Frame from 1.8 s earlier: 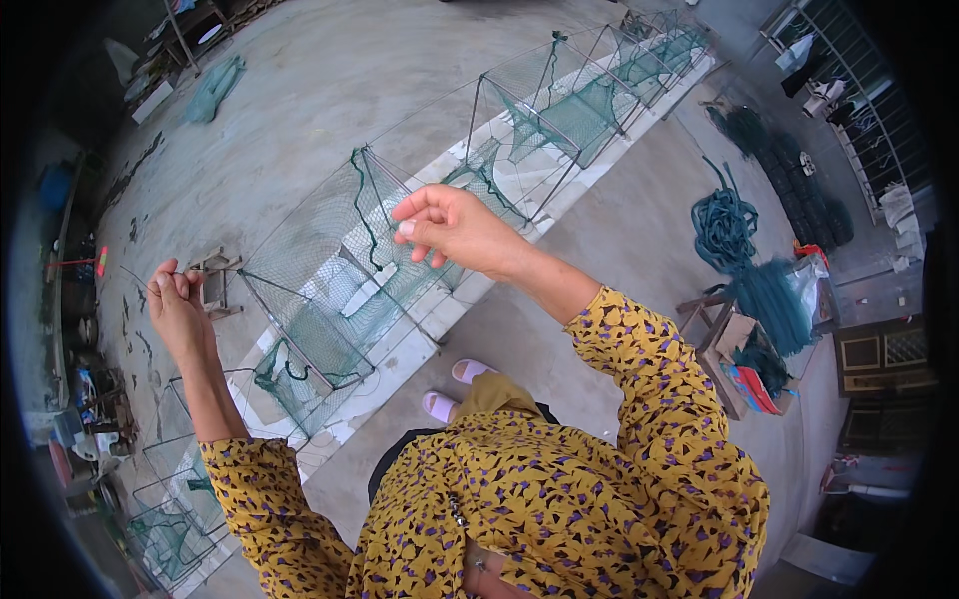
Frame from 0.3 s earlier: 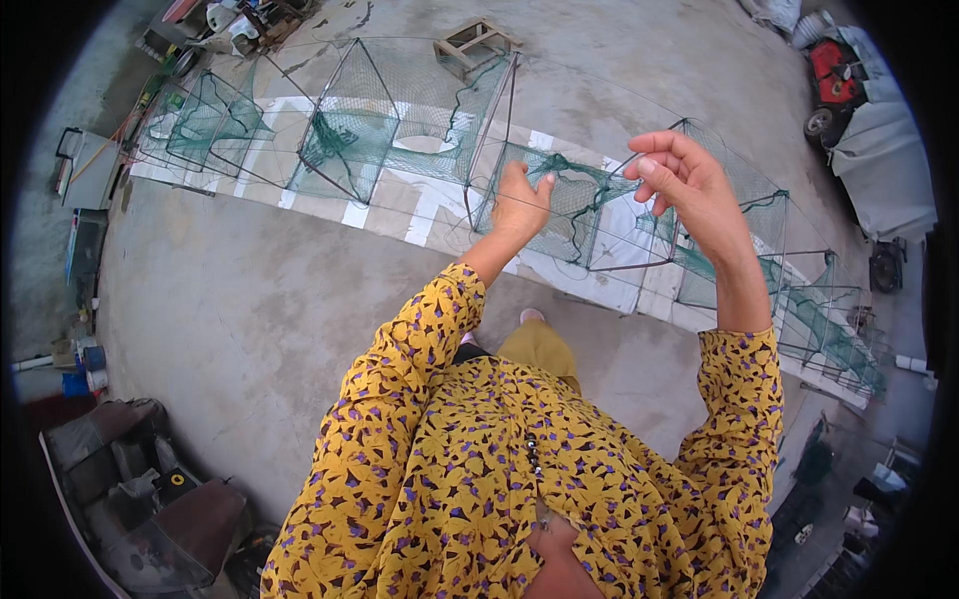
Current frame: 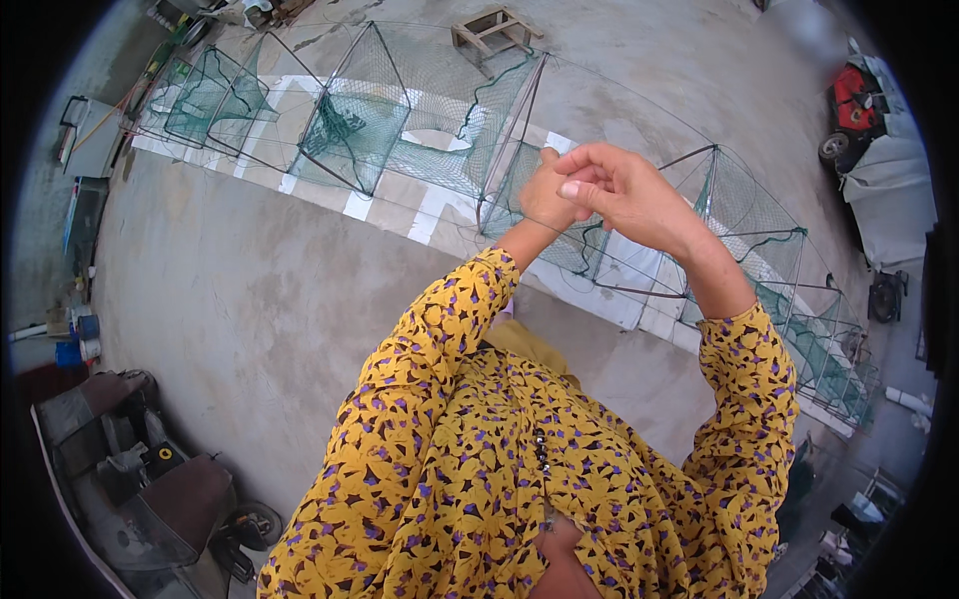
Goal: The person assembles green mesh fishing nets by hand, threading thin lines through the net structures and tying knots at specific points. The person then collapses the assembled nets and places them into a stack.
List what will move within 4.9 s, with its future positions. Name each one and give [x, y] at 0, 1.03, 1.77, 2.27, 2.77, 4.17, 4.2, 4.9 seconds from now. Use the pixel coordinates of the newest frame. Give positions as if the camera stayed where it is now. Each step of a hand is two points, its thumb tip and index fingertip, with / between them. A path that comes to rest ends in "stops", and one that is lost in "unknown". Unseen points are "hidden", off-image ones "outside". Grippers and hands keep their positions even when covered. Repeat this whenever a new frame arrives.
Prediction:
long green mesh fishing net trap: [517, 180] [638, 211] [641, 219] [634, 222] [635, 223] [646, 221] stops
thin dark tying line: [560, 186] [727, 246] [667, 207] [655, 207] [658, 204] [687, 183] [690, 180] [698, 215]
left hand: [597, 180]/[566, 168] [664, 202]/[661, 201] [652, 199]/[645, 196] [655, 204]/[651, 203] [657, 205]/[655, 202] [668, 197]/[668, 190] [670, 199]/[670, 190] [654, 184]/[656, 186]
right hand: [565, 185]/[562, 173] [765, 262]/[766, 265] [683, 211]/[692, 218] [663, 215]/[664, 211] [661, 212]/[668, 208] [705, 171]/[705, 171] [711, 167]/[710, 168] [734, 210]/[733, 213]

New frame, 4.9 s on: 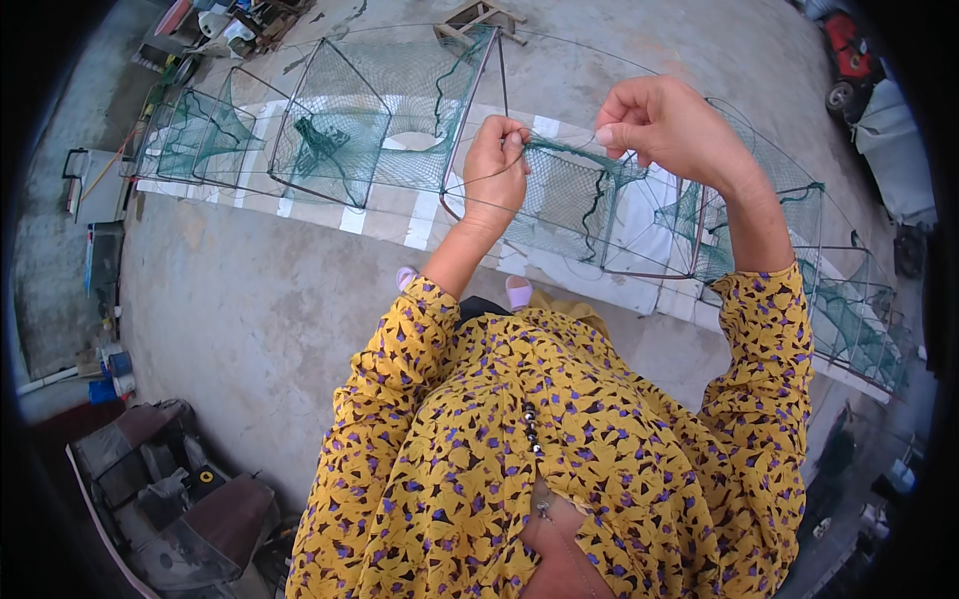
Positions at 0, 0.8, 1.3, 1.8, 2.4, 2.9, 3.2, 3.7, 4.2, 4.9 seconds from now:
long green mesh fishing net trap: [524, 180] [530, 178] [478, 189] [480, 188] [528, 178] [548, 168] [555, 167] [543, 162] [533, 157] [522, 154]
thin dark tying line: [577, 147] [541, 151] [516, 163] [500, 158] [546, 155] [593, 140] [628, 154] [584, 128] [544, 152] [538, 152]
left hand: [519, 134]/[523, 135] [525, 136]/[531, 133] [501, 144]/[505, 142] [497, 157]/[499, 156] [533, 146]/[538, 149] [548, 141]/[545, 144] [540, 144]/[542, 133] [543, 164]/[535, 153] [532, 146]/[537, 155] [529, 143]/[532, 149]
right hand: [607, 123]/[614, 125] [533, 144]/[546, 141] [527, 185]/[521, 164] [516, 154]/[513, 141] [577, 150]/[584, 149] [625, 132]/[635, 126] [672, 129]/[682, 124] [608, 61]/[619, 74] [563, 149]/[564, 148] [550, 147]/[552, 141]

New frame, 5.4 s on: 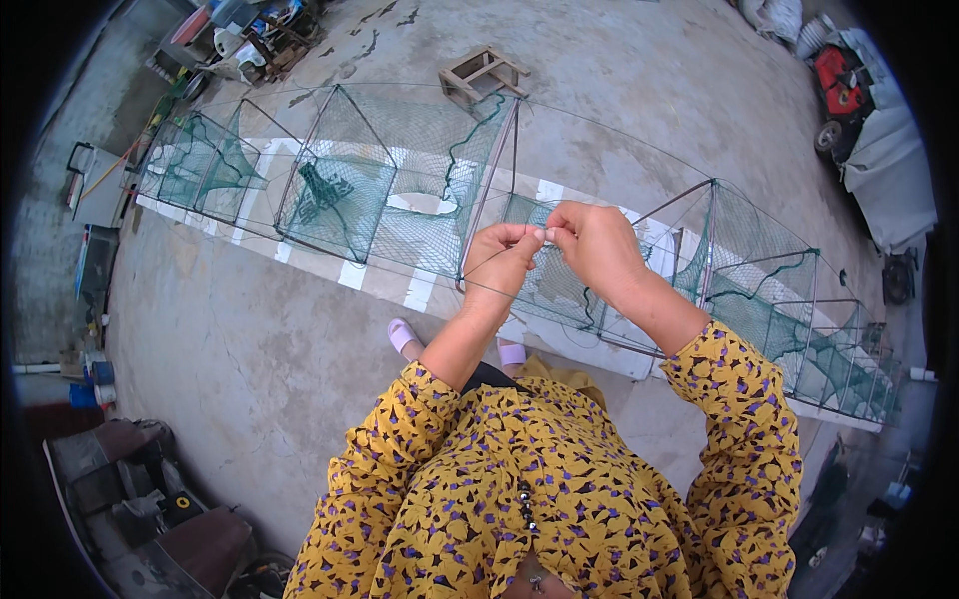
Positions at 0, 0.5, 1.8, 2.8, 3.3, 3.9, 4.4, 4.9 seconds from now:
long green mesh fishing net trap: [532, 240] [529, 242] [524, 246] [518, 252] [556, 261] stops
thin dark tying line: [544, 237] [538, 232] [547, 227] [480, 227] [618, 139] [644, 169] [655, 158] [630, 118]
left hand: [543, 230]/[541, 234] [533, 218]/[533, 225] [546, 237]/[542, 235] [551, 253]/[541, 248] [598, 392]/[603, 341] [640, 141]/[642, 137] [653, 138]/[647, 128] [627, 122]/[612, 118]
right hand: [552, 235]/[557, 233] [550, 228]/[562, 231] [554, 225]/[564, 232] [419, 156]/[430, 165] [615, 156]/[611, 167] [644, 184]/[636, 199] [672, 163]/[672, 158] [644, 81]/[639, 92]

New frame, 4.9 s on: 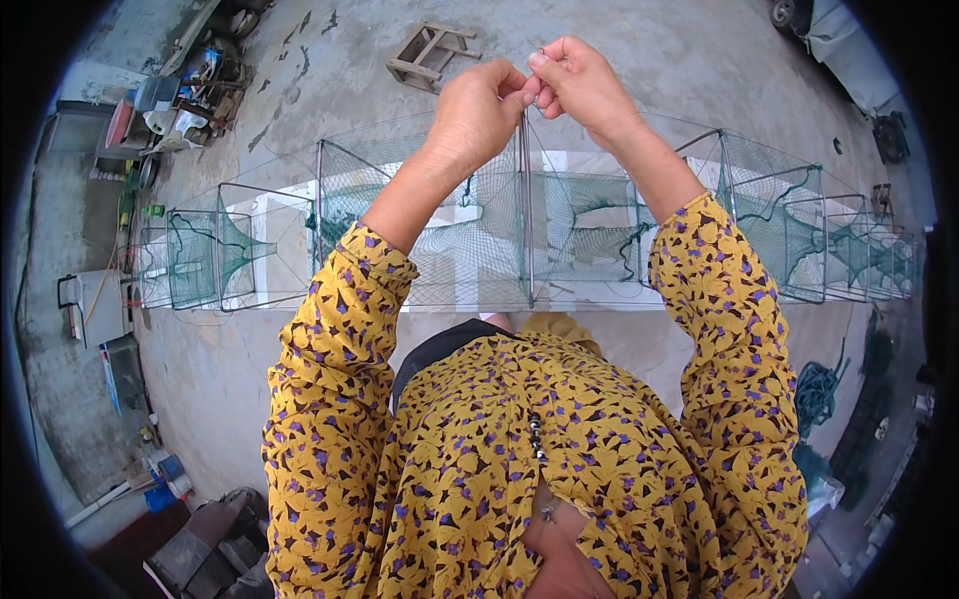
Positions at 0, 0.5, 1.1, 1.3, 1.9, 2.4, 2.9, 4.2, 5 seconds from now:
long green mesh fishing net trap: [517, 225] [521, 237] [531, 225] [531, 226] [537, 222] [527, 226] [510, 233] [536, 237] [543, 232]
thin dark tying line: [530, 93] [563, 135] [556, 143] [553, 144] [550, 140] [537, 98] [508, 89] [556, 153] [562, 153]
left hand: [528, 97]/[516, 97] [532, 134]/[529, 134] [533, 132]/[546, 128] [534, 135]/[546, 129] [522, 130]/[539, 123] [523, 120]/[527, 116] [520, 111]/[517, 113] [535, 150]/[554, 143] [556, 146]/[547, 131]
right hand: [532, 56]/[535, 65] [588, 104]/[587, 105] [562, 150]/[570, 147] [553, 158]/[556, 153] [551, 149]/[553, 146] [545, 71]/[551, 72] [502, 48]/[509, 49] [556, 150]/[551, 160] [564, 141]/[550, 157]

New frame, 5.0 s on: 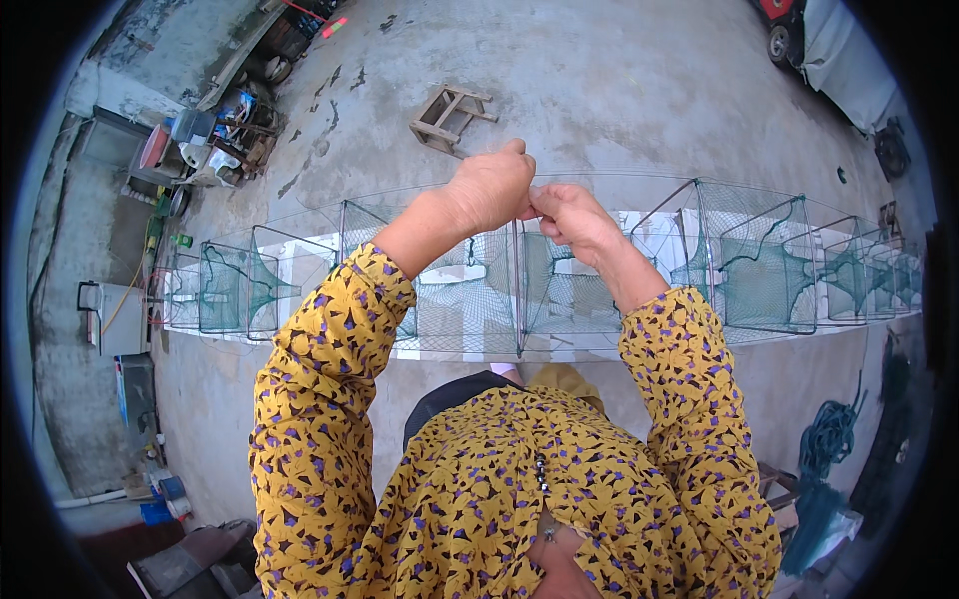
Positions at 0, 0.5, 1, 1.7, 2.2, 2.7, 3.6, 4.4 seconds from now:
long green mesh fishing net trap: [517, 273] [489, 274] [489, 274] [489, 274] [489, 274] [489, 274] [439, 284] [465, 271]
thin dark tying line: [529, 202] [479, 163] [516, 183] hidden hidden hidden hidden hidden
left hand: [523, 196]/[516, 184] [461, 147]/[448, 127] [459, 200]/[459, 183] [364, 571]/[342, 564] [326, 572]/[309, 572] [357, 468]/[340, 446] [441, 275]/[434, 268] [458, 265]/[456, 254]
right hand: [529, 191]/[519, 207] [504, 197]/[505, 205] [586, 213]/[585, 196] [557, 253]/[554, 240] [552, 232]/[553, 215] [534, 282]/[537, 267] [430, 335]/[433, 320] [491, 256]/[490, 248]

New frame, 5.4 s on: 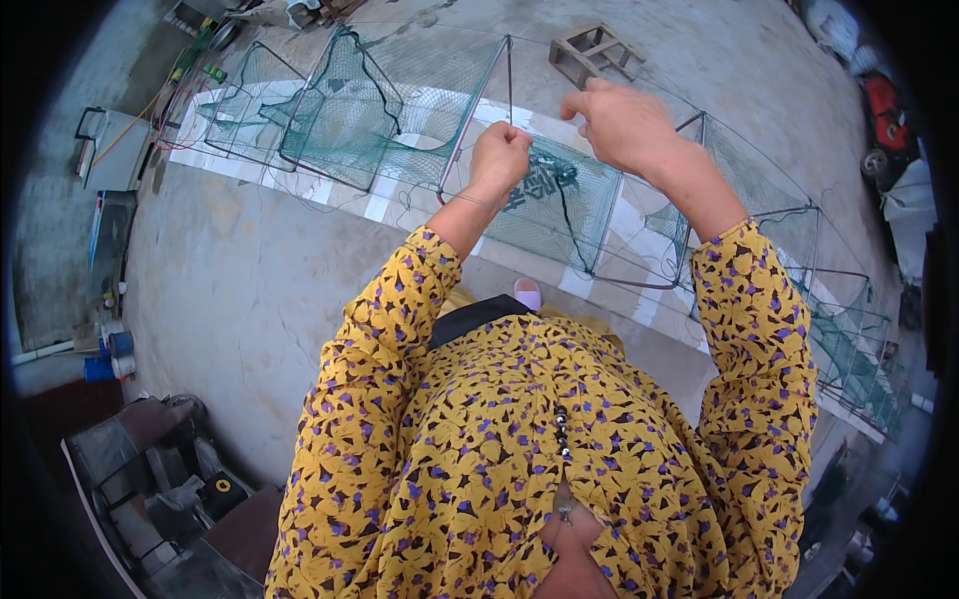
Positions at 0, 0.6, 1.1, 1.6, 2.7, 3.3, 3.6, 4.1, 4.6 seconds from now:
long green mesh fishing net trap: [539, 180] [537, 184] [519, 181] [523, 186] [527, 194] [524, 193] [526, 199] stops
left hand: [522, 139]/[526, 140] [529, 167]/[532, 144] [485, 157]/[484, 149] [484, 149]/[482, 147] [476, 148]/[477, 156] [473, 150]/[474, 160] [477, 159]/[478, 167] [475, 154]/[476, 161] [470, 153]/[472, 163]
right hand: [589, 143]/[577, 123] [586, 200]/[579, 189] [587, 204]/[572, 190] [583, 189]/[568, 180] [586, 205]/[584, 196] [584, 210]/[582, 201] [593, 209]/[583, 204] [581, 203]/[579, 196] [580, 204]/[577, 196]

